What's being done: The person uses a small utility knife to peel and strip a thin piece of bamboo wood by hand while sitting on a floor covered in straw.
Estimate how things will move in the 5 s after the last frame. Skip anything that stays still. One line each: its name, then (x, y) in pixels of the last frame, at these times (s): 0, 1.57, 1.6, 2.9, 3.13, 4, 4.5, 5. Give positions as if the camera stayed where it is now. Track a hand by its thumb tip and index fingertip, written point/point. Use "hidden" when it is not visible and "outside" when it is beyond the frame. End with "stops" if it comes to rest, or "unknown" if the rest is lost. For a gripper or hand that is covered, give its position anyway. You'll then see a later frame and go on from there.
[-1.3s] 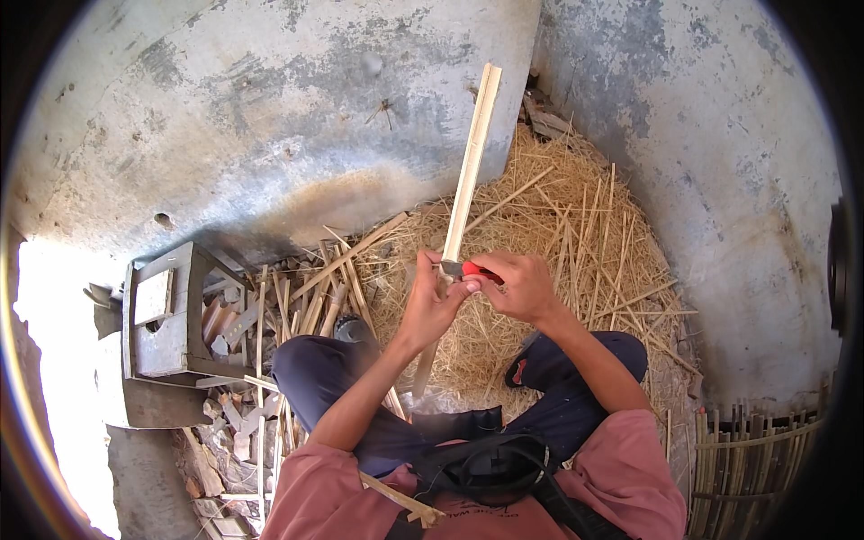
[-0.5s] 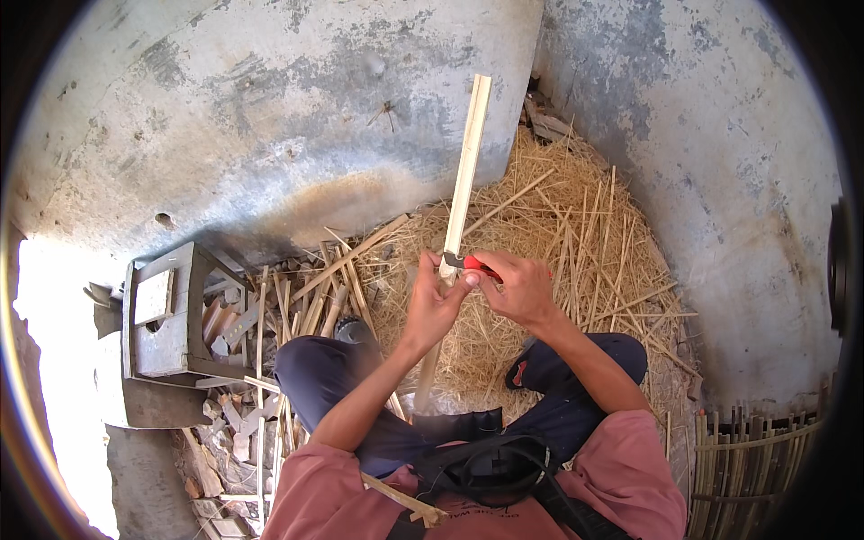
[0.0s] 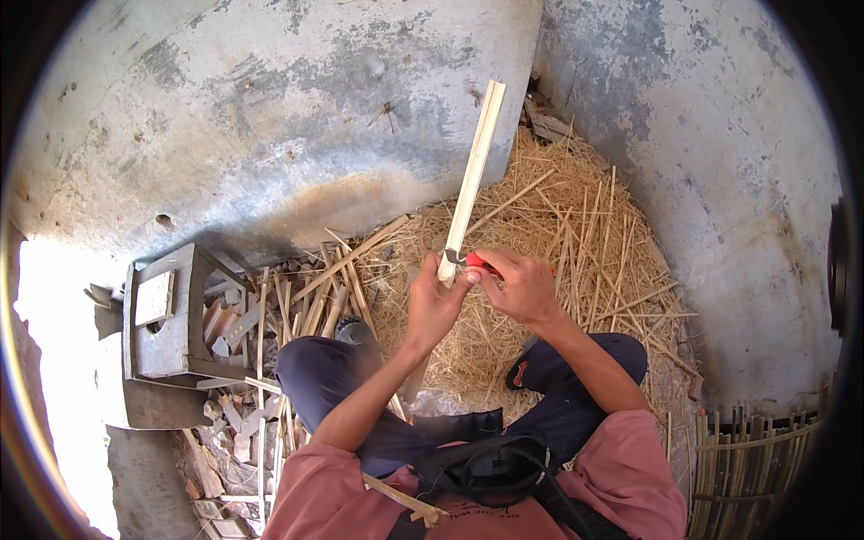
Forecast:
long pale bamboo strip: (458, 232) (518, 289) (514, 284) (463, 249) stops
red utility knife: (478, 263) (625, 192) (618, 202) (478, 285) (479, 285) (481, 277) (477, 283) (472, 283)
left hand: (478, 271)/(459, 268) (506, 330)/(486, 330) (503, 326)/(483, 325) (482, 300)/(457, 261) (480, 297)/(458, 264) (476, 295)/(458, 254) (476, 291)/(466, 251) (476, 295)/(465, 251)
right hand: (476, 271)/(476, 255) (615, 185)/(620, 189) (607, 197)/(613, 200) (474, 296)/(475, 282) (474, 296)/(475, 282) (479, 287)/(481, 275) (474, 293)/(474, 280) (470, 295)/(470, 279)

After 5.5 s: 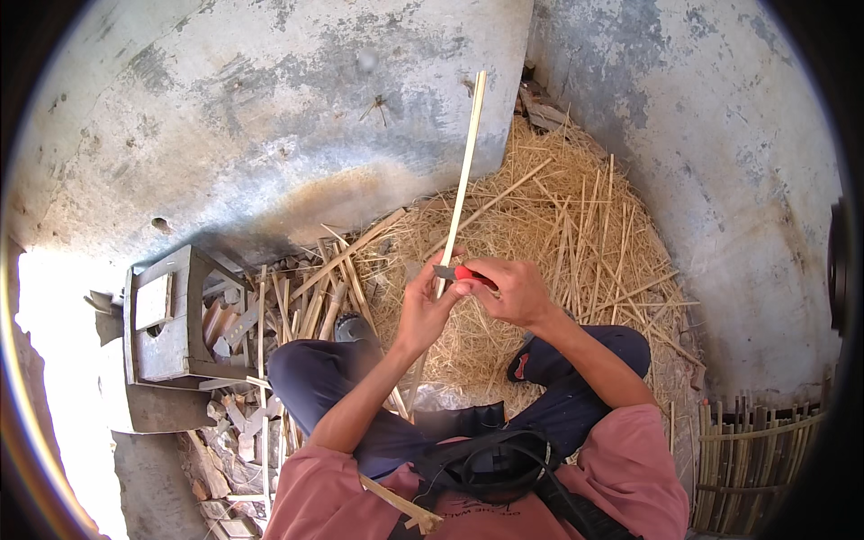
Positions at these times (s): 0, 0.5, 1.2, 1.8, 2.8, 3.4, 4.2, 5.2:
long pale bamboo strip: (451, 238) (450, 236) (455, 226) (477, 232) (505, 254) (520, 268) (469, 235) (470, 236)
red utility knife: (467, 274) (466, 270) (471, 264) (513, 217) (590, 168) (691, 187) (487, 264) (478, 282)
left hand: (470, 285)/(460, 249) (467, 279)/(463, 256) (473, 277)/(464, 252) (489, 297)/(475, 264) (507, 311)/(492, 278) (500, 321)/(491, 293) (485, 295)/(464, 256) (481, 297)/(460, 263)
right hand: (464, 286)/(466, 269) (464, 282)/(460, 256) (467, 275)/(470, 254) (500, 227)/(506, 212) (581, 168)/(587, 158) (678, 170)/(674, 169) (484, 276)/(489, 258) (473, 294)/(474, 275)

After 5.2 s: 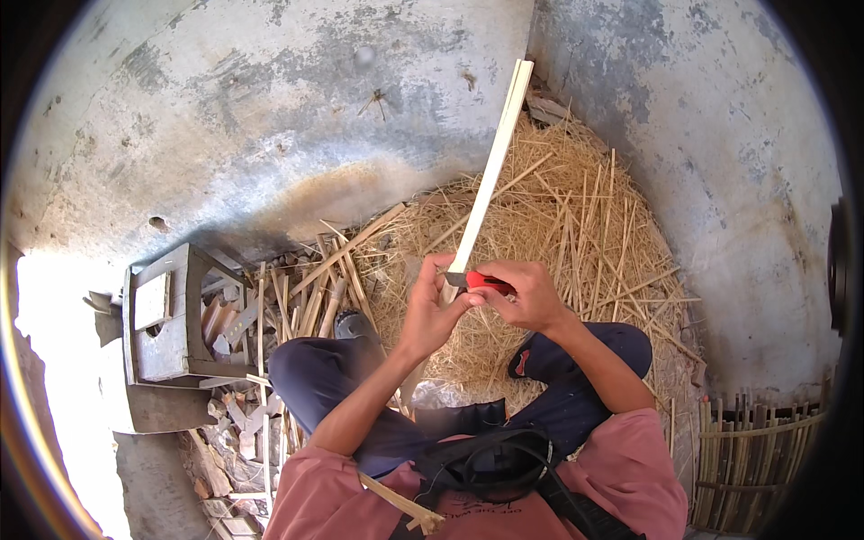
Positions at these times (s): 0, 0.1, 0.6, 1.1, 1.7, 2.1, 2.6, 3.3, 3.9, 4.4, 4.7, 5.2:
long pale bamboo strip: (471, 234) (469, 234) (468, 233) (464, 231) (466, 225) (470, 225) (467, 225) (464, 226) (474, 219) (485, 219) (494, 240) (508, 251)
red utility knife: (479, 281) (478, 281) (475, 279) (473, 273) (479, 274) (479, 276) (476, 275) (476, 267) (492, 250) (508, 237) (543, 206) (588, 173)
left hand: (483, 295)/(461, 260) (482, 295)/(460, 261) (479, 292)/(457, 263) (475, 282)/(456, 263) (475, 286)/(458, 267) (484, 292)/(460, 266) (478, 284)/(457, 272) (477, 277)/(461, 271) (481, 285)/(463, 276) (491, 292)/(464, 279) (496, 304)/(470, 291) (504, 313)/(479, 300)
right hand: (475, 293)/(476, 273) (473, 293)/(475, 273) (472, 291)/(474, 271) (470, 285)/(477, 266) (479, 283)/(478, 266) (480, 287)/(478, 269) (477, 288)/(476, 269) (473, 277)/(479, 259) (485, 260)/(492, 243) (501, 243)/(510, 224) (532, 215)/(540, 197) (578, 178)/(585, 165)

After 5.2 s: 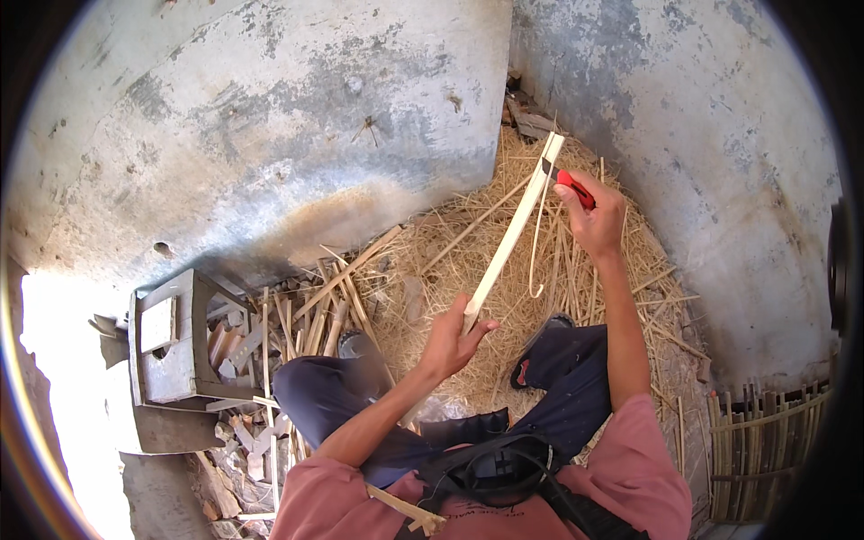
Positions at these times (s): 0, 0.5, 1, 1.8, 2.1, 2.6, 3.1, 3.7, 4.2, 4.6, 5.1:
long pale bamboo strip: (498, 263) (498, 264) (499, 271) (466, 262) (457, 255) (480, 263) (474, 272) (446, 311) stops
red utility knife: (568, 182) (572, 178) (583, 178) (608, 196) (575, 204) (521, 243) (504, 266) (470, 305) stops
left hand: (498, 322)/(473, 312) (496, 321)/(471, 311) (494, 327)/(470, 316) (462, 299)/(451, 296) (453, 288)/(453, 288) (458, 293)/(467, 287) (457, 292)/(458, 282) (418, 271)/(413, 255) (428, 277)/(425, 269) stops
right hand: (558, 188)/(565, 175) (561, 182)/(567, 168) (573, 180)/(579, 168) (597, 194)/(600, 192) (565, 209)/(566, 203) (494, 252)/(491, 238) (472, 278)/(476, 273) (446, 323)/(454, 315) stops

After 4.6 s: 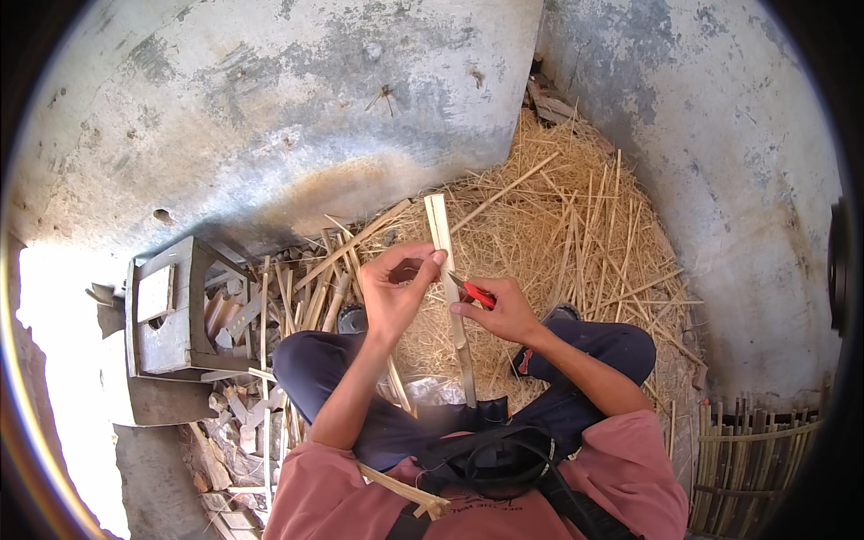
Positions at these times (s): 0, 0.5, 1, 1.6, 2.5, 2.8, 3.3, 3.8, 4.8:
long pale bamboo strip: (452, 294) (453, 294) (452, 293) (457, 295) (456, 301) (455, 305) (451, 309) (456, 301) (491, 259)
red utility knife: (477, 293) (477, 293) (477, 290) (483, 289) (479, 292) (477, 295) (470, 301) (479, 293) (548, 240)
left hand: (438, 257)/(435, 249) (438, 255)/(435, 245) (436, 255)/(431, 247) (437, 259)/(433, 254) (425, 261)/(423, 256) (421, 261)/(416, 258) (420, 262)/(416, 258) (429, 262)/(423, 249) (477, 302)/(472, 297)
right hand: (452, 310)/(461, 300) (453, 308)/(461, 297) (454, 307)/(459, 292) (457, 305)/(465, 295) (456, 310)/(461, 297) (453, 312)/(460, 299) (452, 316)/(460, 305) (456, 310)/(465, 299) (519, 236)/(513, 235)

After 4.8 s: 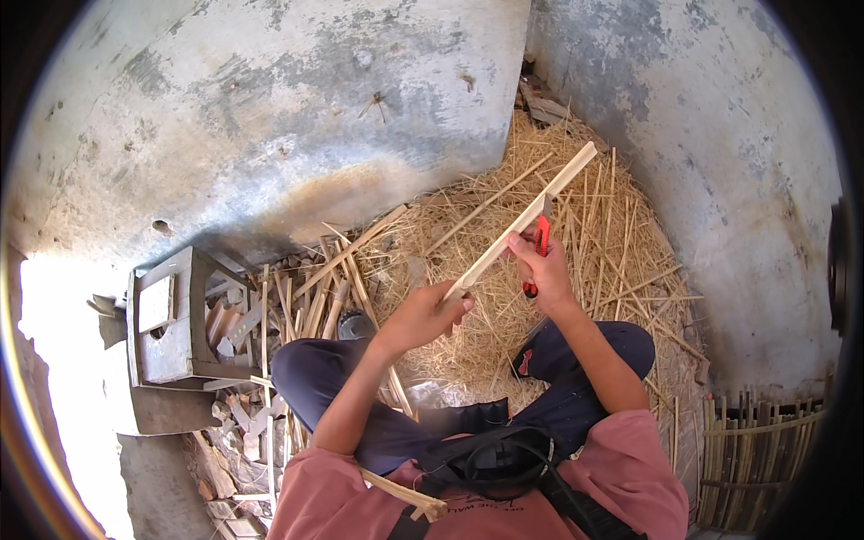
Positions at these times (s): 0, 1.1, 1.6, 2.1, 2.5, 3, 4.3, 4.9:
long pale bamboo strip: (485, 262) (464, 249) (461, 248) (461, 247) (464, 247) stops
red utility knife: (541, 240) (474, 275) (471, 275) (469, 273) (470, 272) (471, 269) stops
left hand: (472, 304)/(467, 300) (470, 284)/(452, 281) (470, 285)/(443, 276) (461, 282)/(440, 275) (458, 282)/(441, 278) (463, 278)/(446, 274) (458, 282)/(447, 272) (470, 277)/(451, 275)
right hand: (511, 238)/(506, 237) (469, 283)/(472, 267) (468, 284)/(469, 267) (469, 283)/(468, 267) (469, 281)/(470, 265) (472, 278)/(473, 260) (466, 280)/(471, 260) (471, 272)/(473, 253)

